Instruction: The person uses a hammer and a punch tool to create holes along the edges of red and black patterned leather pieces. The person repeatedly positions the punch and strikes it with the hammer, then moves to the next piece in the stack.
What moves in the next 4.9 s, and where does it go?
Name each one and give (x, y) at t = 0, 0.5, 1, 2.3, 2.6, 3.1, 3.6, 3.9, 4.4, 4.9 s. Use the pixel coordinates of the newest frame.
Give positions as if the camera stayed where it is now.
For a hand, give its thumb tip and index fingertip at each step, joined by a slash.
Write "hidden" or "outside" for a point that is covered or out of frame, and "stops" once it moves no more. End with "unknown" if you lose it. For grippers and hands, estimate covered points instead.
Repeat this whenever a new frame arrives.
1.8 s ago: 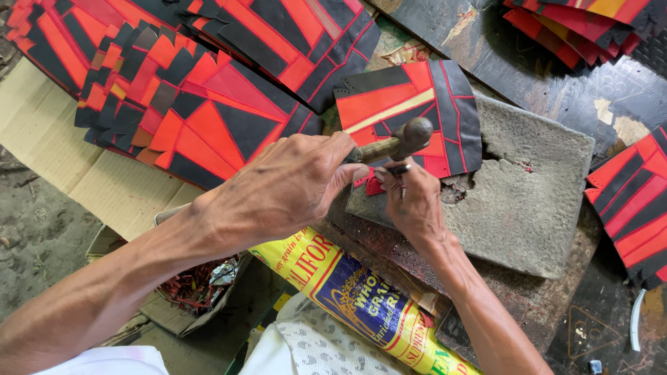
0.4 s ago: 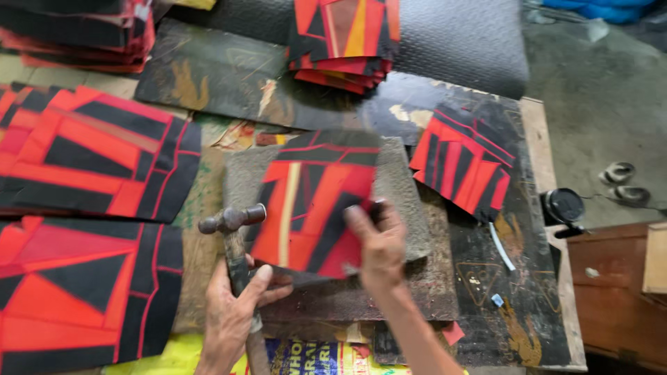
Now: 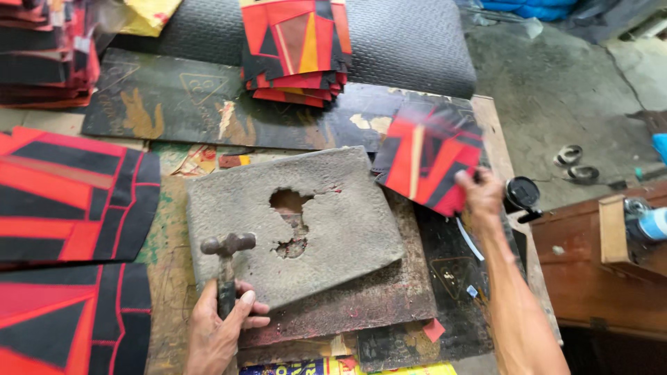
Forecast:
ball-peen hammer with wooden handle: (226, 286) (224, 288) (242, 273) outside (181, 322) (189, 262) (192, 275) (208, 292) (220, 293) (215, 305)
slim black metal hole punch: (364, 209) (381, 197) (396, 187) hidden (330, 210) (320, 188) (315, 238) (306, 244) (313, 250) (315, 261)
red and black leather piece with black triangle: (60, 323) (60, 323) (60, 323) (85, 183) (256, 222) (247, 223) (232, 221) (224, 225) stops
left hand: (248, 294)/(246, 289) (247, 293)/(242, 290) (263, 270)/(257, 271) (29, 252)/outside (202, 298)/(183, 294) (221, 253)/(192, 254) (223, 257)/(198, 267) (250, 276)/(208, 276) (254, 287)/(220, 279) (261, 297)/(220, 290)
right hand: (452, 162)/(463, 151) (423, 205)/(427, 181) (379, 194)/(381, 192) (279, 249)/(253, 245) (295, 222)/(295, 205) (311, 191)/(320, 186) (300, 259)/(307, 242) (287, 259)/(298, 241) (300, 257)/(305, 246) (306, 266)/(307, 259)

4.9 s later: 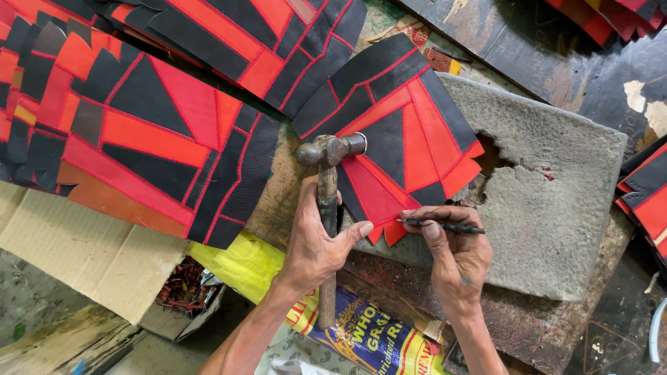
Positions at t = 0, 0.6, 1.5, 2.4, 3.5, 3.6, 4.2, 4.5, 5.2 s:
ball-peen hammer with wooden handle: (327, 203) (327, 200) (326, 201) (325, 198) (324, 195) (322, 194) (366, 179) (390, 209) (341, 192)
slim black metal hole punch: (443, 225) (465, 240) (421, 205) (413, 202) (413, 193) (411, 193) (398, 194) (407, 192) (426, 187)
left hand: (371, 224)/(338, 193) (373, 221)/(340, 195) (370, 220)/(338, 195) (368, 218)/(334, 194) (360, 209)/(334, 196) (356, 206)/(332, 193) (360, 219)/(351, 190) (382, 226)/(376, 202) (333, 217)/(317, 210)
right hand: (431, 224)/(435, 216) (476, 236)/(451, 228) (408, 206)/(408, 204) (396, 210)/(402, 207) (394, 199)/(403, 201) (393, 199)/(402, 200) (390, 199)/(391, 193) (387, 194)/(388, 189) (411, 184)/(412, 184)

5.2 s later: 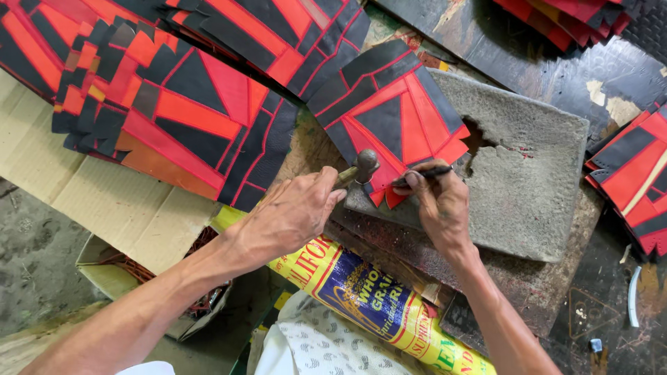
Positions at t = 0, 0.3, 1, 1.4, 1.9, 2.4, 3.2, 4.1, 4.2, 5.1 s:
ball-peen hammer with wooden handle: (347, 174) (348, 174) (347, 175) (345, 177) (416, 158) (366, 170) (366, 169) (364, 164) (361, 162) (375, 162)
slim black metal hole punch: (422, 176) (416, 190) (410, 191) (407, 192) (408, 186) (410, 180) (408, 182) (414, 179) (415, 179) (406, 185)
left hand: (340, 195)/(326, 190) (341, 196)/(328, 189) (339, 197)/(325, 189) (338, 198)/(322, 189) (417, 192)/(400, 170) (361, 192)/(336, 185) (359, 192)/(334, 182) (356, 188)/(329, 182) (356, 185)/(330, 178) (367, 183)/(344, 174)
right hand: (409, 174)/(410, 174) (408, 191)/(407, 189) (402, 191)/(401, 190) (396, 194)/(397, 190) (395, 200)/(388, 197) (399, 183)/(401, 181) (394, 184)/(398, 184) (401, 176)/(401, 180) (402, 176)/(401, 181) (397, 184)/(396, 180)

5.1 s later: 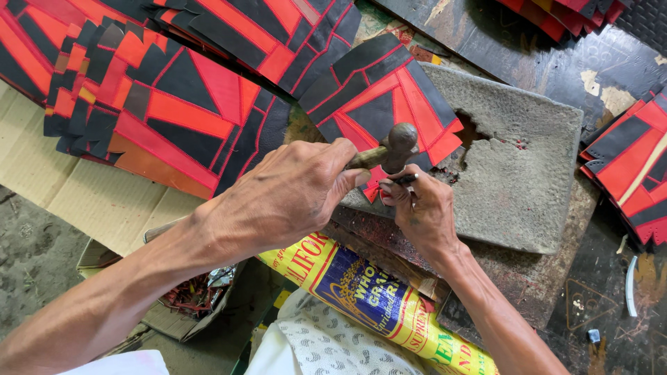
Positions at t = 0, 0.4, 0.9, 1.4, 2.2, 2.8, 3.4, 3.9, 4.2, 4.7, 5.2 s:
ball-peen hammer with wooden handle: (368, 158) (381, 159) (418, 138) (340, 173) (336, 176) (335, 176) (415, 127) (376, 145) (349, 157) (342, 167) (341, 167)
slim black metal hole punch: (401, 180) (401, 178) (411, 179) (421, 181) (424, 187) (421, 189) (409, 179) (411, 181) (407, 184) (416, 177) (414, 178)
left hand: (361, 179)/(337, 171) (370, 185)/(347, 175) (415, 178)/(404, 151) (338, 187)/(318, 188) (334, 192)/(313, 190) (332, 191)/(309, 193) (404, 159)/(380, 148) (371, 167)/(349, 160) (349, 174)/(327, 172) (339, 182)/(320, 184) (340, 181)/(320, 184)
right hand: (393, 180)/(392, 175) (390, 178)/(391, 171) (388, 186)/(389, 182) (421, 168)/(416, 174) (418, 184)/(415, 186) (408, 186)/(408, 186) (395, 180)/(398, 177) (398, 180)/(400, 179) (393, 183)/(398, 181) (405, 175)/(402, 177) (397, 179)/(399, 179)

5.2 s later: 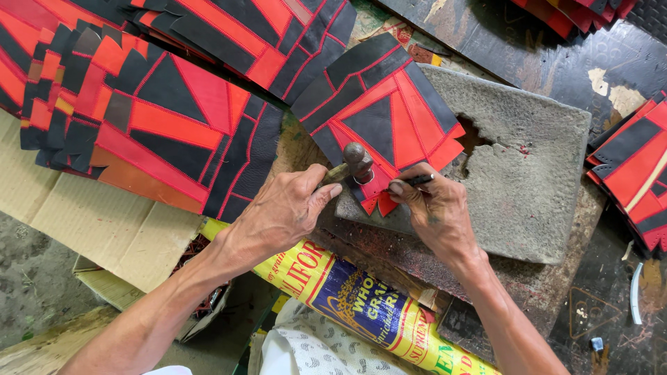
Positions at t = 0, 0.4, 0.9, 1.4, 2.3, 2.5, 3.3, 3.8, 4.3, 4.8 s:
ball-peen hammer with wooden handle: (338, 173) (337, 173) (334, 175) (332, 177) (333, 175) (332, 177) (345, 170) (336, 171) (370, 166) (342, 180)
slim black metal hole punch: (413, 182) (408, 184) (407, 183) (414, 179) (413, 196) (411, 201) (404, 186) (399, 182) (397, 177) (417, 189)
left hand: (337, 188)/(316, 191) (335, 189)/(314, 191) (333, 190)/(314, 190) (331, 191)/(315, 193) (332, 190)/(316, 192) (331, 191)/(316, 193) (345, 187)/(330, 185) (342, 185)/(330, 178) (363, 185)/(341, 178) (338, 200)/(320, 198)
right hand: (396, 183)/(398, 183) (392, 187)/(395, 186) (389, 186)/(396, 184) (399, 180)/(399, 183) (401, 198)/(397, 189) (399, 203)/(396, 192) (392, 188)/(394, 185) (386, 184)/(390, 185) (384, 184)/(388, 178) (404, 189)/(405, 191)

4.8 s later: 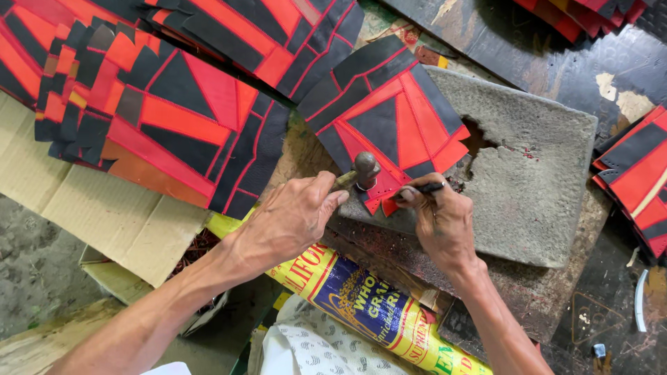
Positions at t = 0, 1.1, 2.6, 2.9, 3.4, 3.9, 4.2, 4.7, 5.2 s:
ball-peen hammer with wooden handle: (346, 179) (352, 180) (369, 178) (349, 183) (348, 184) (348, 183) (359, 176) (375, 181) (350, 176)
left hand: (342, 198)/(324, 196) (350, 196)/(332, 194) (358, 204)/(339, 198) (343, 199)/(327, 197) (344, 201)/(325, 200) (342, 201)/(323, 200) (361, 195)/(341, 190) (367, 208)/(346, 200) (349, 191)/(329, 191)
right hand: (408, 190)/(409, 191) (408, 188)/(407, 188) (399, 185)/(404, 179) (415, 188)/(415, 187) (410, 196)/(412, 193) (406, 198)/(408, 193) (403, 197)/(404, 195) (403, 194)/(409, 189) (410, 187)/(409, 187)

